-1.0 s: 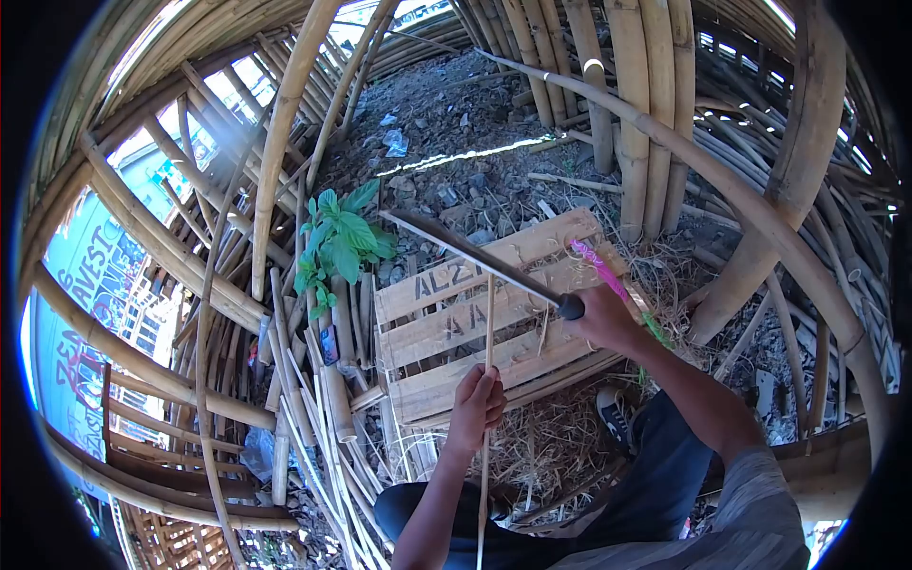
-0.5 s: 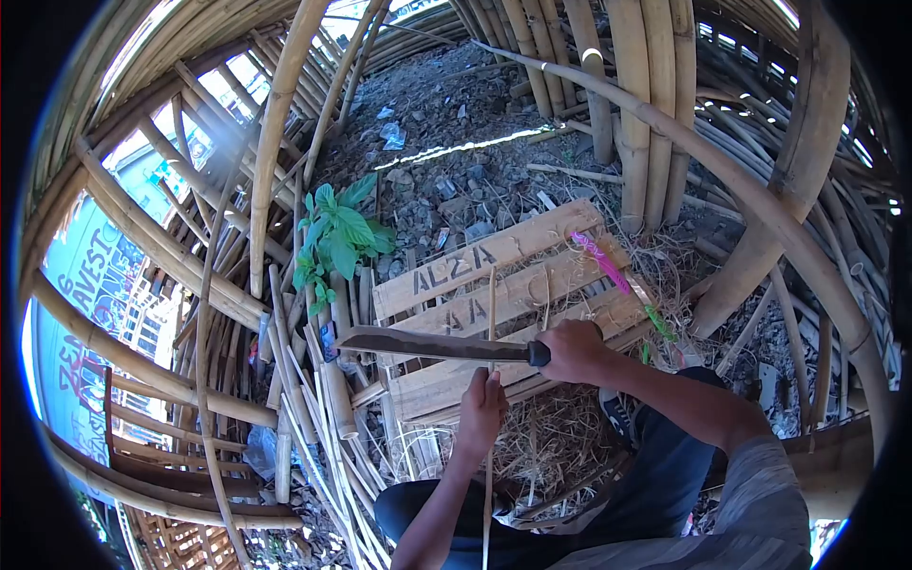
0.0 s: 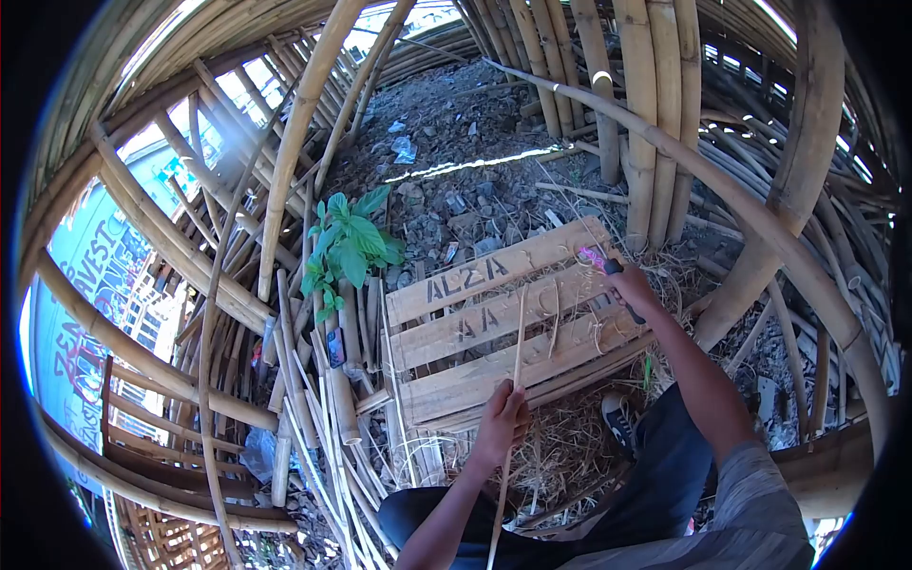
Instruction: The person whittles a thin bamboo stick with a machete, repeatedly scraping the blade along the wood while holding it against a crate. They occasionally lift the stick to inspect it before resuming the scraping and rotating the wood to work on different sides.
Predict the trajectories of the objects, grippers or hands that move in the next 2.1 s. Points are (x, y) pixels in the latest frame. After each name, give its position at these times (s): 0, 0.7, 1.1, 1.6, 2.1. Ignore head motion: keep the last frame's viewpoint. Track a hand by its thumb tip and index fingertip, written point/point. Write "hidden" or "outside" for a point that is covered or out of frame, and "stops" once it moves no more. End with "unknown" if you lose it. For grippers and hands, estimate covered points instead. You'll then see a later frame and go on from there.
machete with black handle: (590, 238) (461, 342) (494, 302) (529, 240) (613, 218)
thin bamboo stick: (512, 425) (492, 423) (513, 425) (516, 432) (513, 417)
left hand: (520, 388)/(518, 404) (492, 371)/(495, 393) (510, 374)/(513, 394) (520, 396)/(522, 417) (521, 380)/(521, 401)
right hand: (607, 283)/(611, 289) (551, 359)/(556, 349) (560, 327)/(564, 317) (565, 286)/(578, 286) (622, 276)/(628, 280)

